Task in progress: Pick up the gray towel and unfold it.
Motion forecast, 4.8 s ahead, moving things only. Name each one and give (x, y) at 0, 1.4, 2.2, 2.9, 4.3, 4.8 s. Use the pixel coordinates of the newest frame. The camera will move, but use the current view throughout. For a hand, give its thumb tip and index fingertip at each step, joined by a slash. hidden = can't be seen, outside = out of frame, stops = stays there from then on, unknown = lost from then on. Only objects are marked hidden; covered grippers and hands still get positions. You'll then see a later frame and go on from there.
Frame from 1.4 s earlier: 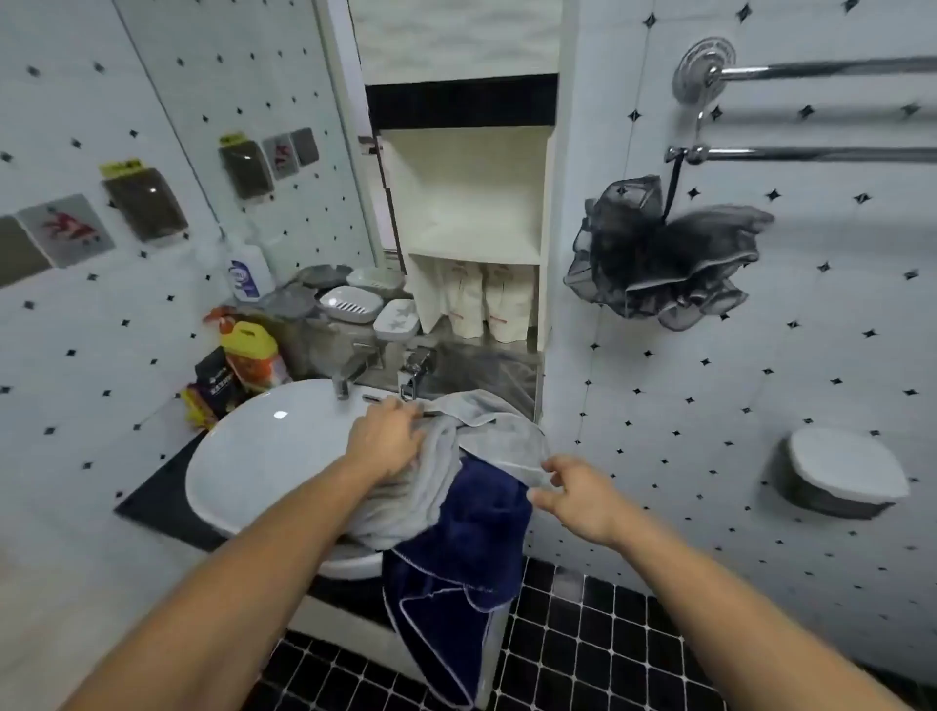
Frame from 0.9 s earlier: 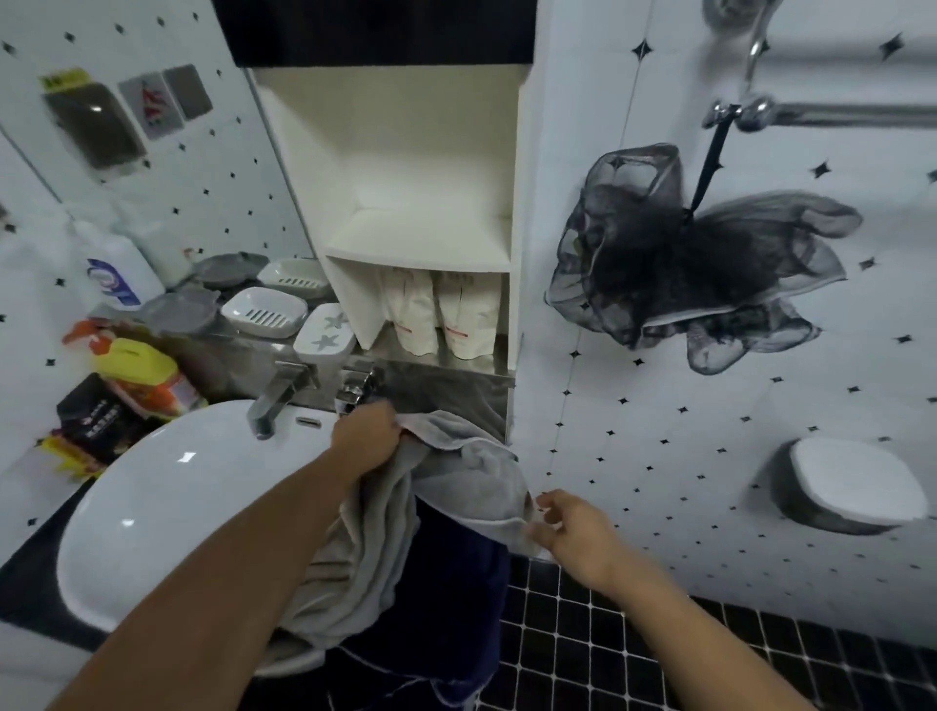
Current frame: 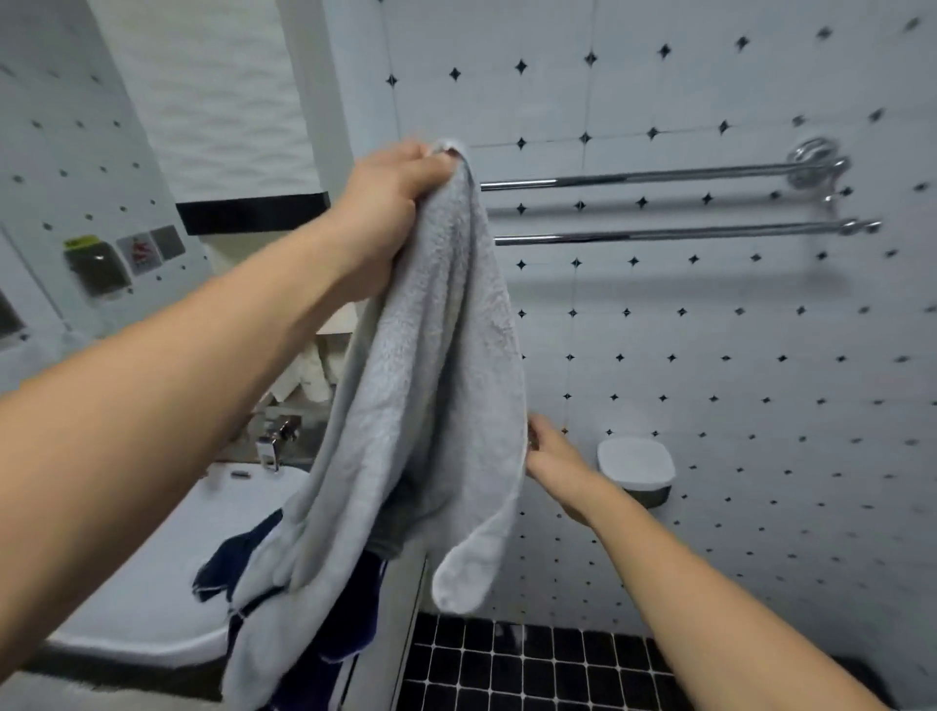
gray towel: (410, 410) (639, 473) (616, 437) (571, 443) (608, 511) (585, 503)
left hand: (456, 175)/(450, 188) (638, 335)/(624, 235) (689, 135)/(694, 141) (523, 74)/(517, 79) (582, 336)/(597, 367) (580, 364)/(589, 371)
right hand: (491, 456)/(496, 428) (704, 287)/(673, 300) (633, 392)/(656, 406) (662, 604)/(666, 617) (609, 362)/(652, 391) (594, 332)/(610, 361)

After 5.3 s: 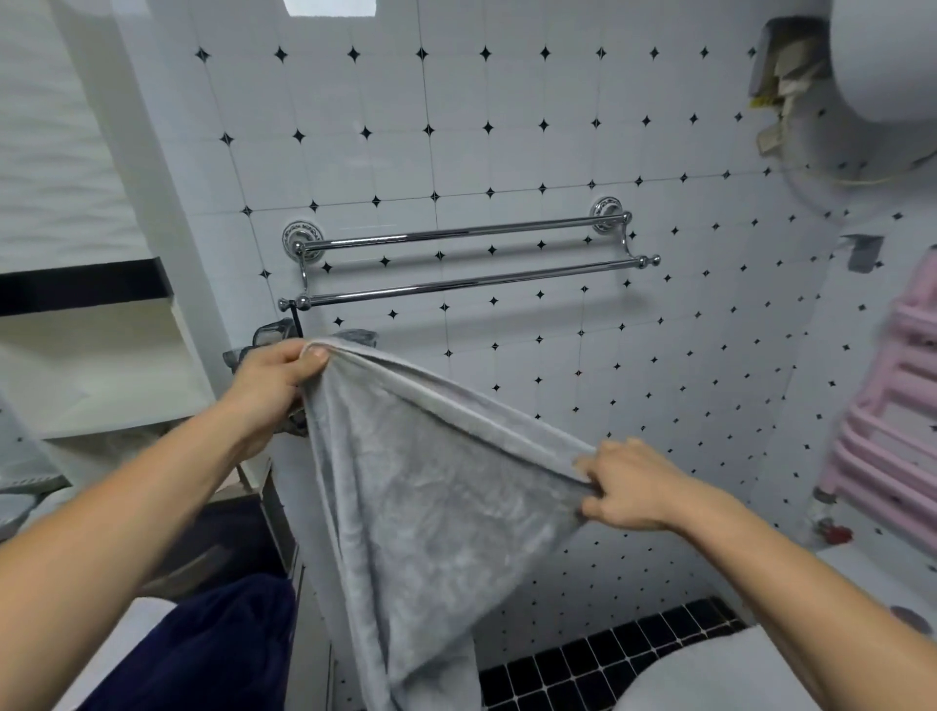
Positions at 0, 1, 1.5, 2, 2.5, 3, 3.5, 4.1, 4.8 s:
gray towel: (432, 506) (447, 563) (489, 561) (543, 497) (542, 465) (535, 474) (510, 491) (495, 497) (503, 475)
left hand: (327, 351)/(341, 360) (321, 424)/(312, 422) (370, 414)/(386, 417) (411, 390)/(423, 396) (421, 360)/(432, 364) (395, 385)/(409, 388) (362, 382)/(374, 386) (360, 381)/(370, 384) (370, 365)/(379, 370)
right hand: (577, 504)/(596, 493) (627, 529)/(586, 481) (599, 459)/(663, 467) (656, 419)/(656, 422) (634, 418)/(651, 416) (616, 375)/(639, 381) (596, 441)/(611, 434) (580, 430)/(596, 412) (601, 378)/(618, 367)

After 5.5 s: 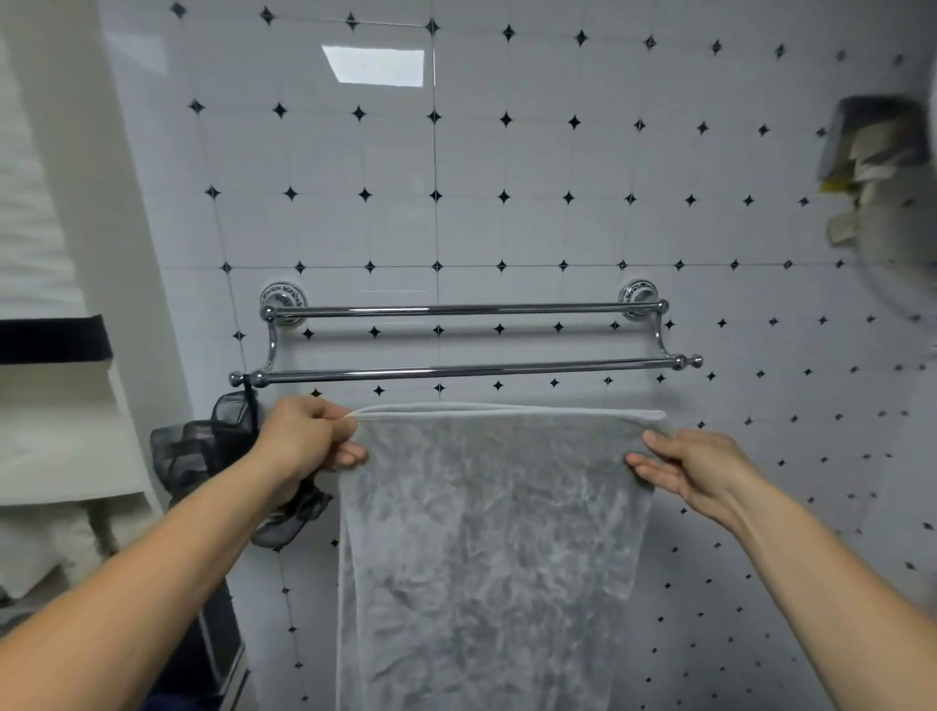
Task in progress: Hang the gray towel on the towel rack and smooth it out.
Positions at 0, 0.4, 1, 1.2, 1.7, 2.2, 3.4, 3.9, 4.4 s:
gray towel: (490, 572) (506, 492) (510, 397) (517, 384) (505, 390) (506, 388) (510, 397) (513, 408) (506, 414)
left hand: (349, 426)/(351, 423) (374, 401)/(379, 403) (378, 326)/(383, 304) (383, 316)/(383, 298) (398, 303)/(381, 303) (394, 302)/(390, 331) (398, 335)/(396, 327) (345, 359)/(363, 369) (409, 312)/(391, 316)
right hand: (640, 443)/(641, 441) (603, 390)/(610, 385) (603, 312)/(607, 291) (632, 288)/(605, 288) (599, 298)/(613, 306) (608, 299)/(600, 324) (593, 376)/(589, 384) (596, 377)/(598, 399) (594, 378)/(604, 400)

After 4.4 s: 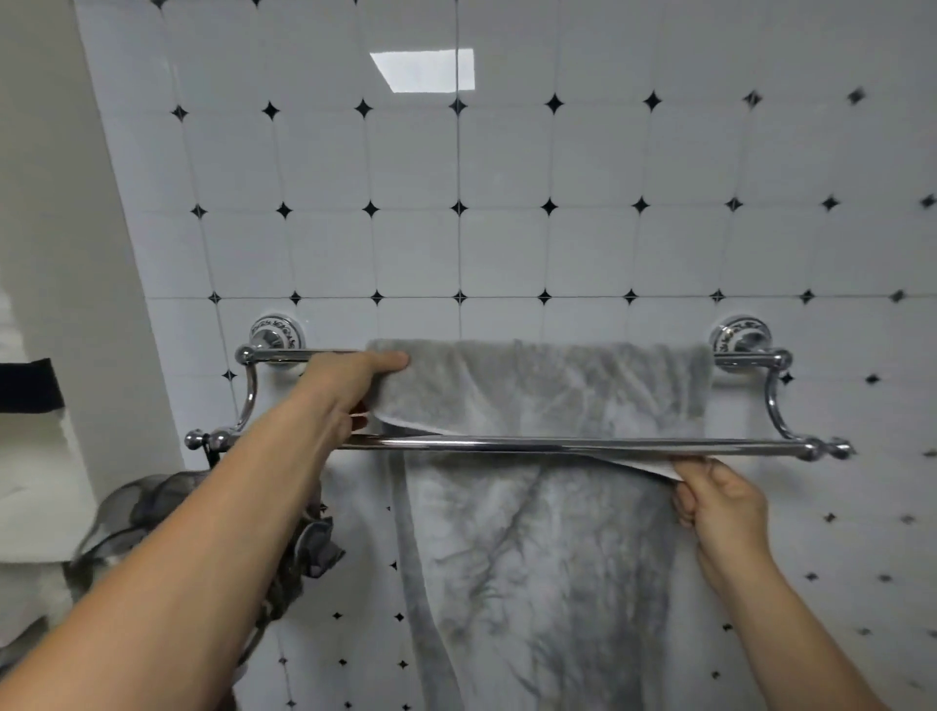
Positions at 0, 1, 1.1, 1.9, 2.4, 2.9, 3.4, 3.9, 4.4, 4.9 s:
gray towel: (539, 506) (545, 521) (543, 524) (521, 538) (512, 530) (516, 535) (510, 503) (521, 551) (518, 540) (535, 526)
left hand: (413, 360)/(391, 364) (397, 534)/(389, 508) (403, 492)/(376, 458) (396, 534)/(387, 528) (399, 477)/(397, 475) (409, 605)/(403, 585) (389, 512)/(379, 507) (390, 454)/(386, 444) (322, 384)/(317, 415) (331, 387)/(348, 379)
right hand: (672, 456)/(686, 492) (684, 524)/(702, 574) (683, 523)/(700, 566) (671, 562)/(697, 614) (653, 493)/(656, 492) (647, 658)/(652, 636) (667, 552)/(667, 562) (681, 461)/(675, 456) (735, 365)/(744, 395) (695, 346)/(688, 326)

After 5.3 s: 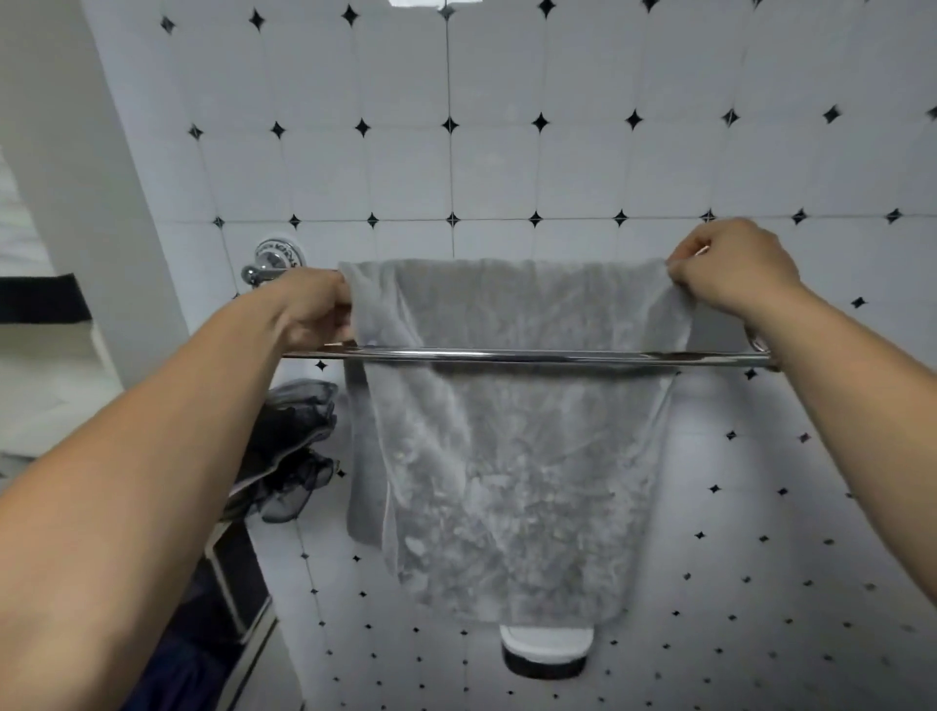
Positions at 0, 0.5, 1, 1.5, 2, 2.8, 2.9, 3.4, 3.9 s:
gray towel: (512, 432) (511, 427) (511, 427) (509, 419) (505, 420) (499, 429) (500, 428) (491, 410) (495, 412)
left hand: (364, 303)/(377, 289) (390, 306)/(402, 302) (379, 297)/(398, 292) (358, 268)/(367, 268) (371, 252)/(368, 270) (379, 295)/(340, 252) (376, 307)/(339, 258) (373, 290)/(346, 249) (407, 287)/(408, 266)
right hand: (675, 266)/(669, 267) (694, 287)/(692, 286) (695, 283)/(692, 288) (706, 276)/(710, 286) (691, 279)/(711, 296) (658, 325)/(693, 315) (669, 332)/(688, 311) (671, 307)/(703, 308) (609, 447)/(615, 430)

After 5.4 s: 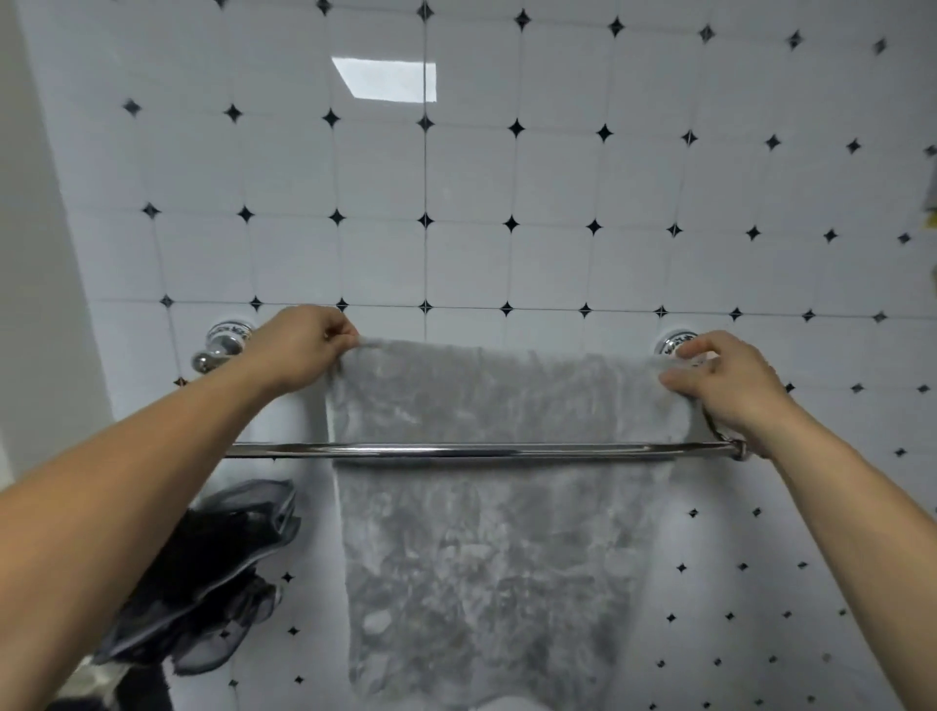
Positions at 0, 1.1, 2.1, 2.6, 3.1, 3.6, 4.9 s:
gray towel: (505, 513) (489, 516) (463, 488) (460, 485) (479, 484) (479, 489) (499, 503)
left hand: (353, 335)/(353, 343) (391, 487)/(406, 474) (362, 579)/(351, 573) (355, 630)/(347, 632) (397, 656)/(387, 669) (390, 604)/(390, 593) (374, 539)/(370, 537)
right hand: (657, 379)/(675, 359) (659, 476)/(663, 494) (588, 691)/outside (586, 670)/(553, 704) (644, 649)/(616, 671) (604, 624)/(595, 605) (600, 564)/(612, 529)

